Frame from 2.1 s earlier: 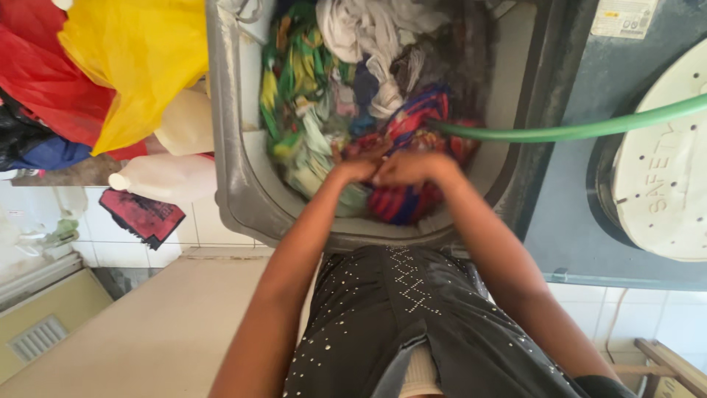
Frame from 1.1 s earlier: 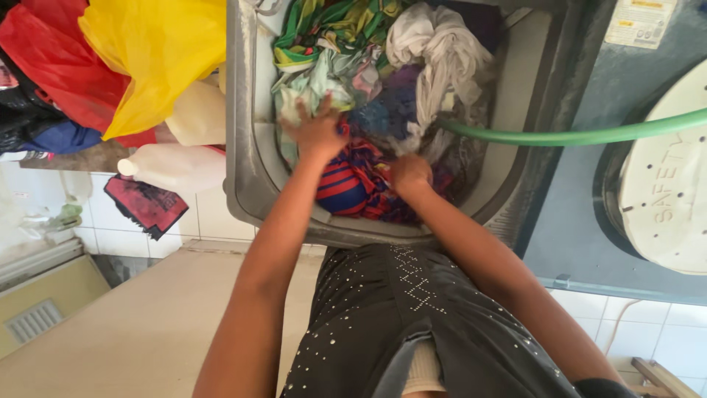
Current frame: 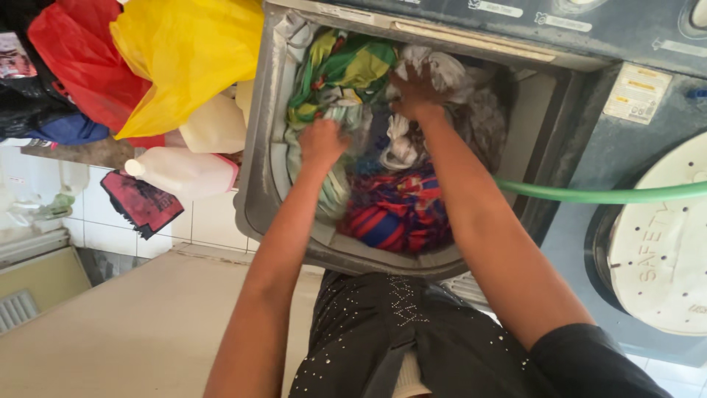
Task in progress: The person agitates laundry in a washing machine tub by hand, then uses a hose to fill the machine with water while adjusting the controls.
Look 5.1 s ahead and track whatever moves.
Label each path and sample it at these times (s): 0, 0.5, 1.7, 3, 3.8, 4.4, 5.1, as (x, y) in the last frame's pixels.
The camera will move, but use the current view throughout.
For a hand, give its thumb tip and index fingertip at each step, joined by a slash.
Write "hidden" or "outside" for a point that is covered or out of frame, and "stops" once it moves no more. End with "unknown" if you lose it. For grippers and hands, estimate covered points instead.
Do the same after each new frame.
red and blue striped jersey: (398, 210) (398, 210) (398, 210) (349, 151) (414, 190) (416, 188) (411, 192)
pale green printed cloth: (329, 149) (364, 197) (425, 160) (413, 90) (413, 90) (333, 137) (327, 133)
white garment: (425, 83) (406, 114) (406, 114) (406, 114) (406, 114) (406, 114) (407, 95)
green and yellow garment: (345, 69) (319, 90) (330, 198) (372, 65) stops
dark blue garment: (376, 138) (390, 131) hidden (393, 133) stops
left hand: (348, 141)/(334, 137) (359, 140)/(348, 104) (376, 223)/(382, 184) (383, 186)/(377, 138) (405, 205)/(408, 187) (353, 140)/(358, 98) (347, 164)/(359, 127)
right hand: (391, 108)/(391, 70) (383, 180)/(384, 138) (406, 218)/(414, 186) (399, 160)/(401, 140) (408, 196)/(418, 190) (431, 182)/(451, 168) (403, 140)/(398, 108)

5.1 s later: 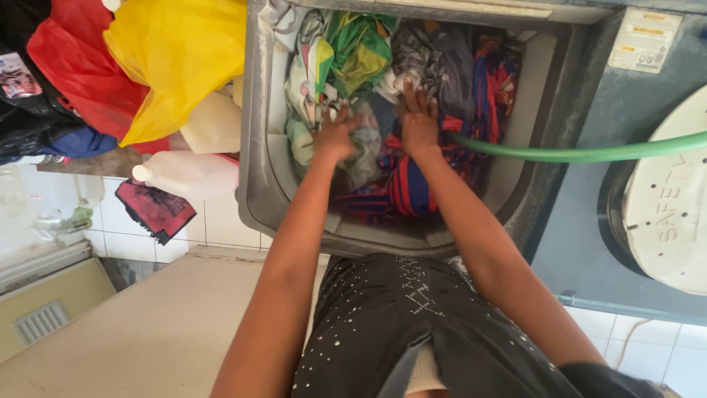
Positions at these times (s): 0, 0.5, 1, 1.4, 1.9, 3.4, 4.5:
red and blue striped jersey: (418, 177) (412, 176) (419, 170) (412, 169) (395, 183) (324, 141) (462, 59)
pale green printed cloth: (326, 122) (334, 110) (334, 110) (334, 110) (334, 110) (431, 66) (459, 84)
white garment: (407, 75) (404, 70) (419, 69) (419, 69) (419, 69) (419, 69) (381, 152)
left hand: (350, 153)/(360, 114) (417, 226)/(432, 190) (426, 202)/(436, 183) (403, 157)/(403, 117) (390, 177)/(390, 154) (387, 220)/(379, 176) (368, 196)/(384, 146)
right hand: (406, 124)/(399, 91) (397, 106)/(394, 94) (413, 117)/(438, 79) (429, 97)/(436, 87) (396, 162)/(404, 132) (399, 130)/(398, 101) (417, 140)/(435, 106)

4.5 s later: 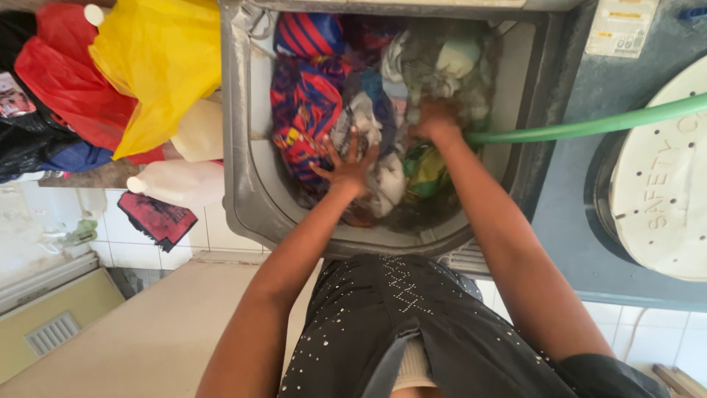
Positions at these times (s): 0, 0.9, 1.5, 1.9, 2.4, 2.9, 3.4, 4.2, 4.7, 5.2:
red and blue striped jersey: (309, 99) (309, 99) (309, 99) (309, 99) (309, 99) (309, 99) (309, 99) (309, 99) (306, 152) (381, 210)
pale green printed cloth: (447, 77) (419, 193) (419, 193) (419, 193) (412, 189) (431, 172) (425, 183) (445, 93) (388, 66) (309, 83)
white garment: (370, 149) (340, 109) (334, 105) (334, 105) (334, 105) (334, 105) (334, 105) (351, 177) (389, 185) (389, 185)
green and yellow garment: (425, 171) (383, 199) (364, 198) (348, 177) (353, 201) (343, 200) (336, 202) (382, 85) stops
dark blue garment: (376, 97) (376, 97) (391, 123) (386, 120) (393, 127) (393, 127) (393, 127) (393, 127) (340, 136) (379, 140)
left hand: (363, 193)/(377, 143) (357, 196)/(371, 152) (344, 202)/(347, 164) (374, 220)/(367, 165) (345, 205)/(349, 176) (363, 174)/(362, 135) (362, 178)/(358, 161) (355, 180)/(347, 127) (380, 193)/(372, 170) (376, 135)/(380, 76)
right hand: (410, 136)/(426, 100) (366, 187)/(373, 148) (388, 148)/(387, 108) (393, 141)/(394, 94) (390, 205)/(381, 167) (389, 224)/(387, 206) (376, 157)/(375, 115) (402, 136)/(385, 118) (351, 171)/(334, 148) (378, 175)/(389, 162)

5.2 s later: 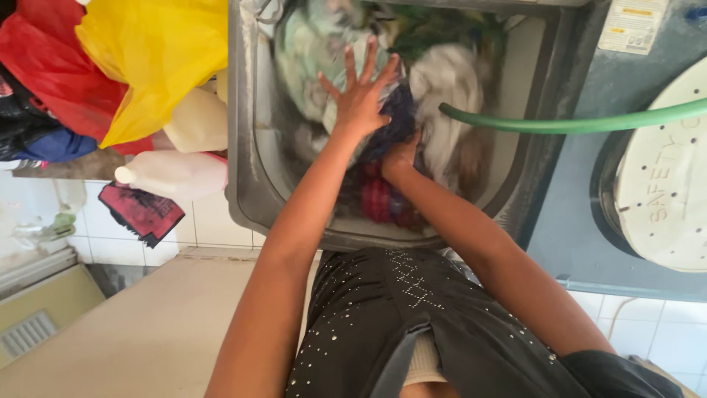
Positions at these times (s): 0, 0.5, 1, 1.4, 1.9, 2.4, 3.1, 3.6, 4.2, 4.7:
red and blue striped jersey: (387, 199) (491, 60) (491, 60) (314, 109) (368, 191) (429, 190) (427, 184) (430, 187) (443, 191) (481, 132)
pale green printed cloth: (320, 66) (356, 166) (433, 171) (462, 103) (348, 58) (336, 53) (327, 60) (327, 60) (332, 56) (355, 51)
white garment: (447, 99) (447, 99) (447, 99) (447, 99) (426, 134) (442, 79) (443, 59) (452, 69) (452, 69) (481, 50)
dark blue garment: (395, 122) (396, 82) (367, 90) (367, 90) (367, 90) (367, 90) (394, 97) (388, 105) (404, 111) (404, 111)
left hand: (388, 121)/(395, 60) (380, 181)/(377, 136) (376, 145)/(377, 138) (352, 151)/(342, 96) (374, 172)/(359, 158) (389, 81)/(401, 27) (377, 143)/(367, 92) (366, 147)/(356, 107) (386, 65)/(400, 16) (362, 92)/(377, 57)
right hand: (384, 164)/(395, 152) (423, 113)/(412, 77) (382, 153)/(396, 131) (418, 143)/(421, 135) (409, 154)/(407, 115) (399, 168)/(408, 148) (423, 111)/(438, 85) (412, 172)/(412, 153) (398, 189)/(408, 186) (435, 70)/(456, 21)

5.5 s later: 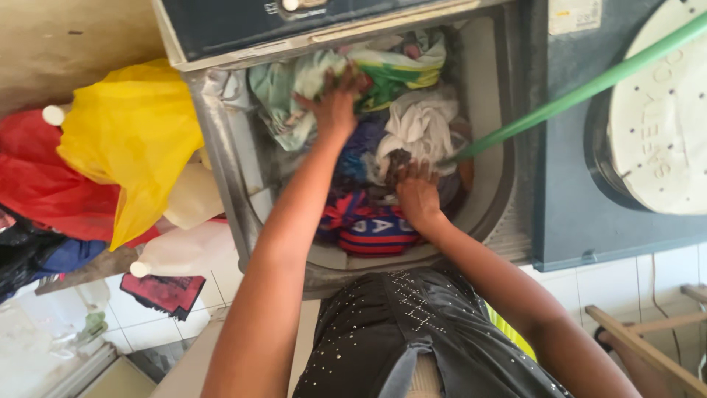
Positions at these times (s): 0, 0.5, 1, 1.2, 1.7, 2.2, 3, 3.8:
pale green printed cloth: (296, 97) (439, 81) stops
white garment: (420, 127) (420, 127) (420, 127) (391, 169) (396, 146) (406, 98) stops
green and yellow garment: (395, 75) (397, 81) (418, 85) (433, 127) stops
left hand: (347, 115)/(362, 72) (356, 125)/(360, 65) (377, 212)/(378, 165) (378, 213)/(378, 179) (355, 152)/(317, 100) (358, 193)/(357, 165) (356, 153)/(319, 101) (374, 233)/(370, 213)
right hand: (402, 186)/(406, 164) (393, 208)/(391, 181) (401, 137)/(404, 107) (408, 168)/(413, 163) (374, 212)/(391, 215) (394, 149)/(398, 103) (365, 187)/(392, 151) (385, 196)/(372, 152)

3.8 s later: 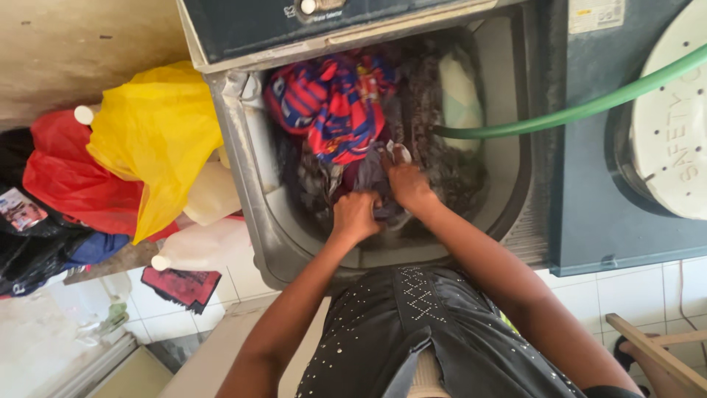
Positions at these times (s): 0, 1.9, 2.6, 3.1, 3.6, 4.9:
left hand: (379, 226)/(375, 206) outside outside outside outside outside
right hand: (391, 191)/(378, 146) outside outside outside outside outside

